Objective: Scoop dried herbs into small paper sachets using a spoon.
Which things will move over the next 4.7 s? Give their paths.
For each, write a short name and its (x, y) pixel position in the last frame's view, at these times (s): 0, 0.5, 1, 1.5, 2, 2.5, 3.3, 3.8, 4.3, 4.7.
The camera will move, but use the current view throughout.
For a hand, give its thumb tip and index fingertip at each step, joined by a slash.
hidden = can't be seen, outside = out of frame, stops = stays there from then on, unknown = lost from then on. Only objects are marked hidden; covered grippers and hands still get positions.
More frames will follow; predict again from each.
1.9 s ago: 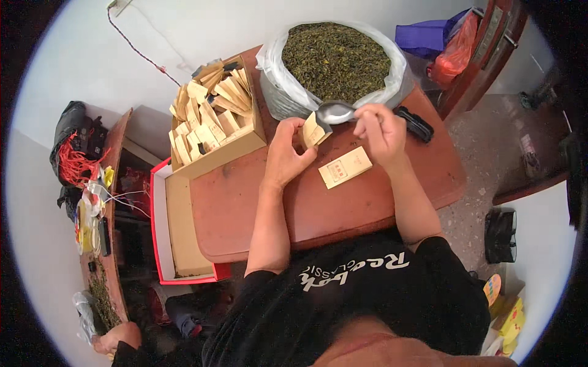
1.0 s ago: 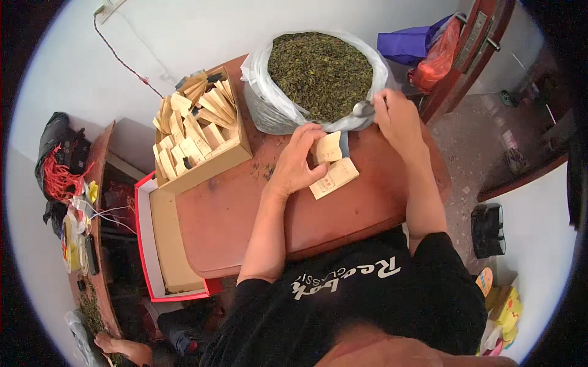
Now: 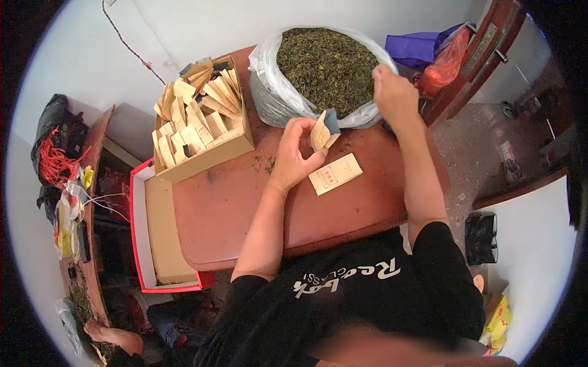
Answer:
metal spoon: (370, 96) (369, 90) (362, 98) (357, 99) (340, 115) (321, 118) (341, 108) (351, 104) (347, 102) (338, 107)
kraft paper sachet: (323, 131) (313, 126) stops
left hand: (322, 149)/(316, 125) (316, 141)/(303, 119) (313, 140)/(302, 121) (312, 141)/(300, 121) (314, 141)/(302, 120) (320, 141)/(305, 120) (318, 141)/(305, 120) (316, 139)/(300, 120) stops
right hand: (376, 71)/(380, 72) (378, 71)/(380, 76) (375, 84)/(369, 90) (381, 83)/(372, 89) (352, 97)/(348, 106) (324, 132)/(326, 129) (361, 85)/(362, 101) (370, 85)/(363, 94) (372, 83)/(364, 93) (340, 103)/(338, 110)

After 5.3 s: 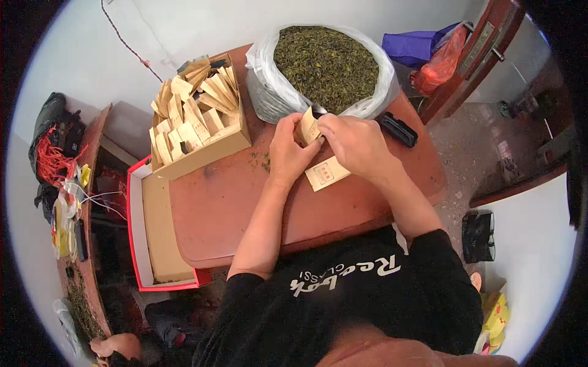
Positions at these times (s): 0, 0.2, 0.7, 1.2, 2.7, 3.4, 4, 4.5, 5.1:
metal spoon: (319, 113) (337, 104) (353, 97) hidden (328, 99) (360, 88) (389, 86) (393, 89) (374, 89)
kraft paper sachet: (310, 127) (310, 125) (312, 123) (308, 123) (310, 120) (149, 194) (149, 178) (156, 170) (140, 172)
left hand: (319, 139)/(301, 116) (317, 139)/(299, 118) (319, 138)/(299, 117) (318, 136)/(298, 115) (317, 135)/(298, 114) (164, 197)/(147, 189) (158, 178)/(151, 179) (160, 171)/(152, 171) (138, 172)/(128, 168)
right hand: (328, 126)/(328, 121) (352, 98)/(349, 100) (362, 79)/(359, 89) (354, 84)/(349, 92) (351, 100)/(344, 98) (389, 87)/(382, 85) (416, 93)/(407, 90) (420, 94)/(409, 93) (408, 94)/(395, 91)

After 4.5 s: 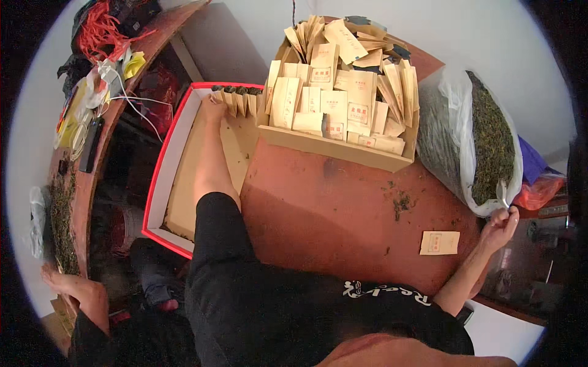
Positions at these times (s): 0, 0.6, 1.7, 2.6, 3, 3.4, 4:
metal spoon: (503, 194) (499, 191) (490, 211) (466, 217) (464, 220) (470, 208) (471, 187)
kraft paper sachet: (218, 96) (225, 106) hidden hidden hidden hidden hidden
kraft paper sachet: (439, 243) (439, 243) (446, 200) (445, 211) (442, 209) (442, 204) (441, 193)
left hand: (221, 101)/(212, 95) (223, 106)/(209, 92) (430, 206)/(442, 183) (432, 217)/(446, 195) (429, 214)/(441, 192) (430, 210)/(439, 188) (430, 200)/(434, 178)
right hand: (515, 215)/(510, 207) (515, 216)/(509, 206) (500, 226)/(495, 219) (476, 222)/(469, 218) (481, 225)/(470, 220) (495, 210)/(485, 207) (492, 175)/(482, 179)

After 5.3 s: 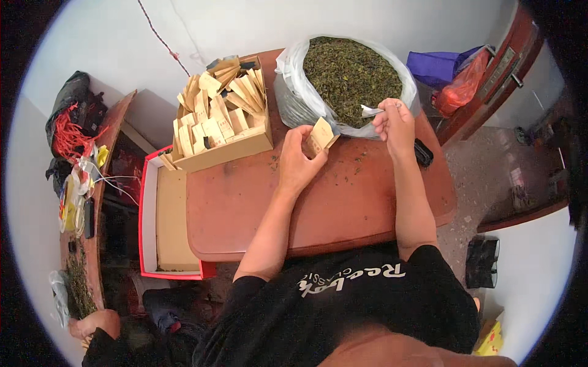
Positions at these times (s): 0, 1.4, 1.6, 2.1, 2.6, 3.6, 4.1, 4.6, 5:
metal spoon: (366, 112) hidden (336, 125) (384, 105) (368, 114) (364, 119) (351, 127) (350, 123) (370, 117)
kraft paper sachet: (322, 136) (322, 140) (324, 138) (323, 139) (325, 134) (331, 136) (335, 138) (334, 138) (331, 135)
left hand: (323, 149)/(310, 128) (329, 155)/(315, 131) (330, 153)/(315, 130) (330, 153)/(315, 131) (332, 149)/(316, 130) (335, 149)/(321, 127) stops
right hand: (388, 99)/(380, 105) (341, 138)/(341, 135) (347, 137)/(345, 131) (395, 91)/(392, 96) (381, 96)/(375, 103) (379, 101)/(374, 110) (359, 120)/(359, 122) (367, 119)/(364, 120) (378, 98)/(378, 111)

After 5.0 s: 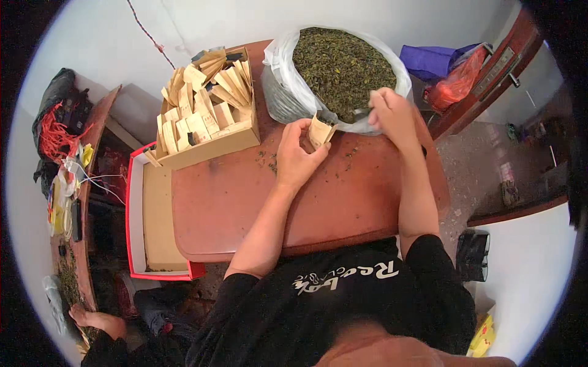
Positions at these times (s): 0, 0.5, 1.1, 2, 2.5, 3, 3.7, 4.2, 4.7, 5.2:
metal spoon: (362, 112) (363, 104) (337, 117) (374, 102) (317, 144) (258, 213) (256, 211) (244, 212) (298, 185) (303, 176)
kraft paper sachet: (321, 130) (320, 130) (320, 131) (314, 133) (141, 186) (145, 170) (158, 156) hidden hidden hidden
left hand: (325, 144)/(310, 124) (324, 144)/(310, 123) (325, 146)/(310, 122) (317, 151)/(299, 124) (154, 189)/(143, 185) (152, 172)/(143, 172) (162, 160)/(155, 159) (141, 133)/(132, 128) (212, 70)/(199, 42) (222, 78)/(212, 56)
right hand: (371, 92)/(370, 106) (380, 88)/(374, 97) (351, 115)/(352, 118) (404, 99)/(396, 101) (354, 128)/(346, 134) (275, 196)/(272, 203) (272, 198)/(270, 204) (258, 198)/(257, 202) (314, 174)/(312, 178) (317, 156)/(314, 165)

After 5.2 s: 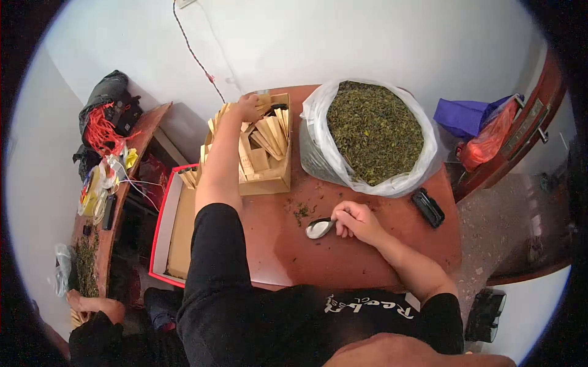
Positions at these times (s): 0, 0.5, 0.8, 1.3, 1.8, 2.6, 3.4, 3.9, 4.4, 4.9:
metal spoon: (322, 228) (319, 222) (321, 218) (323, 215) (329, 206) (344, 191) stops
bunch of kraft paper sachets: (261, 99) (256, 102) (259, 100) (259, 95) (258, 87) (307, 219) stops
small bunch of kraft paper sachets: hidden hidden hidden hidden hidden (255, 103) (255, 101) (256, 100) (259, 105) (320, 203)
left hand: (263, 120)/(257, 95) (255, 119)/(256, 103) (255, 115)/(259, 105) (263, 106)/(263, 103) (247, 92)/(255, 85) (293, 210)/(302, 195) (261, 121)/(258, 102) (256, 111)/(256, 109) (244, 114)/(248, 104) (289, 201)/(309, 190)
right hand: (337, 211)/(334, 218) (337, 204)/(333, 212) (337, 202)/(333, 210) (338, 200)/(334, 207) (341, 193)/(336, 199) (358, 182)/(352, 188) stops

